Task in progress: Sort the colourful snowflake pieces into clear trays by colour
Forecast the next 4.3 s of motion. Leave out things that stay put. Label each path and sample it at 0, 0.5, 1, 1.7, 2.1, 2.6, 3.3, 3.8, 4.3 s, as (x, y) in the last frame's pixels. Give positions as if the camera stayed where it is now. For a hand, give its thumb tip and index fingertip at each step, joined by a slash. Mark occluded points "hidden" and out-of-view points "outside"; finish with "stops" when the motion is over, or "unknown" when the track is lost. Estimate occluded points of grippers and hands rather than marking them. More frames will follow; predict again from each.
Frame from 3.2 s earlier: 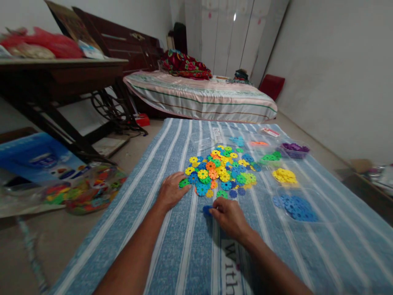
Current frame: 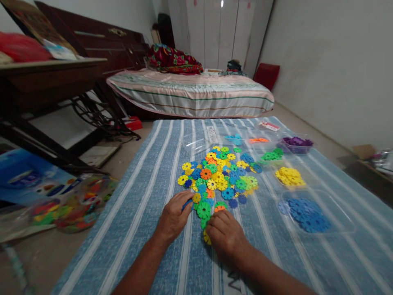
large blue snowflake piece: (187, 203) (185, 207) (187, 213) stops
left hand: (191, 203)/(195, 196) (184, 201)/(191, 195) (180, 199)/(185, 196) (184, 200)/(186, 197) (184, 201)/(185, 194) (186, 204)/(186, 195) (187, 203)/(187, 195) (188, 203)/(188, 196) (185, 200)/(186, 193)
right hand: (209, 231)/(205, 237) (213, 221)/(208, 223) (205, 218)/(205, 209) (217, 206)/(213, 212) (252, 169)/(253, 178) (209, 202)/(211, 202) (229, 196)/(224, 200) (245, 210)/(241, 210) (209, 232)/(210, 229)

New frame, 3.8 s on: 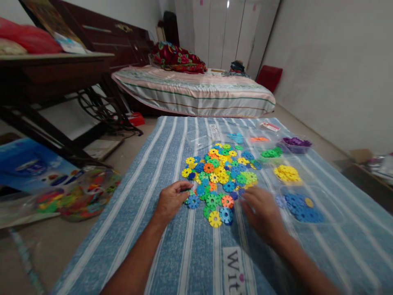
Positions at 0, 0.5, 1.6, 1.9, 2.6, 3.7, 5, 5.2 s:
large yellow snowflake piece: (215, 219) (213, 215) hidden hidden (272, 169) stops
green snowflake piece: hidden hidden (189, 194) (189, 194) (189, 194) (200, 189) (223, 202) (239, 178)
right hand: (244, 200)/(241, 200) (210, 219)/(211, 217) (310, 200)/(307, 203) (313, 201)/(306, 203) (263, 185)/(258, 186) (204, 186)/(204, 190) (229, 200)/(227, 201) (244, 177)/(242, 180)

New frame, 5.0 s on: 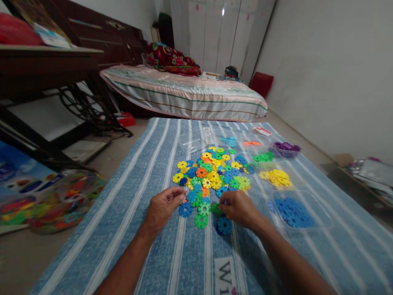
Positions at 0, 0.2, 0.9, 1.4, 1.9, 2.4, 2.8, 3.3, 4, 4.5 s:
green snowflake piece: (216, 209) (232, 184) hidden hidden hidden hidden hidden hidden hidden hidden
right hand: (222, 207)/(220, 208) (237, 182)/(236, 185) (208, 218)/(210, 212) (214, 208)/(215, 212) (252, 169)/(253, 167) (218, 211)/(219, 209) (217, 212)/(217, 207) (201, 223)/(199, 217) (202, 221)/(201, 210) (206, 220)/(206, 211)

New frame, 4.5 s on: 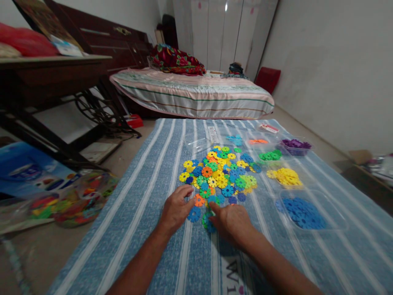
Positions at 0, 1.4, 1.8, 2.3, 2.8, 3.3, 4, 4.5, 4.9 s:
large orange snowflake piece: hidden (231, 208) (233, 213) (258, 134) hidden hidden hidden hidden hidden
large orange snowflake piece: (200, 200) (200, 200) (200, 200) (200, 200) (197, 201) (215, 181) hidden hidden hidden
left hand: (195, 197)/(195, 190) (196, 196)/(196, 195) (195, 197)/(195, 197) (193, 196)/(195, 197) (196, 198)/(196, 202) stops
right hand: (212, 218)/(212, 209) (234, 216)/(228, 202) (236, 214)/(233, 209) (262, 137)/(264, 138) (203, 204)/(203, 203) (219, 178)/(220, 180) (215, 197)/(215, 196) (210, 197)/(208, 191) (209, 196)/(211, 193)

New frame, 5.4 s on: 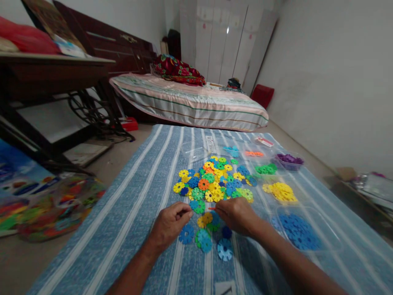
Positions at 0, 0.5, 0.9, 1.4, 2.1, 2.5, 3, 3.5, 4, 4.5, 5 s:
green snowflake piece: (213, 224) (213, 224) (213, 224) (213, 224) (213, 224) (214, 225) (213, 221) (215, 222) (267, 171) hidden hidden
right hand: (217, 208)/(221, 213) (245, 170)/(246, 170) (200, 215)/(206, 209) (211, 215)/(211, 217) (234, 206)/(234, 208) (219, 230)/(218, 223) (217, 227)/(217, 223) (221, 224)/(222, 231) (264, 172)/(265, 172) (210, 227)/(207, 229) (208, 224)/(208, 226)

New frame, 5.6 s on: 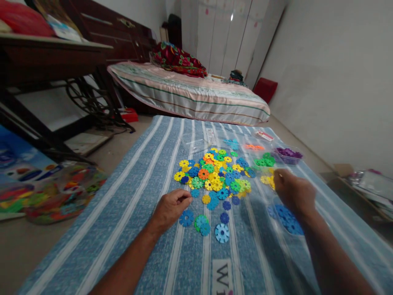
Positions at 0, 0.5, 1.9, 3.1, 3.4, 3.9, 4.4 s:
green snowflake piece: (201, 224) (201, 224) (201, 224) (222, 202) hidden hidden hidden
right hand: (274, 176)/(273, 179) (206, 201)/(210, 200) (210, 231)/(209, 230) (226, 201)/(227, 203) (273, 153)/(273, 153) (231, 202)/(230, 203) (223, 216)/(221, 211)

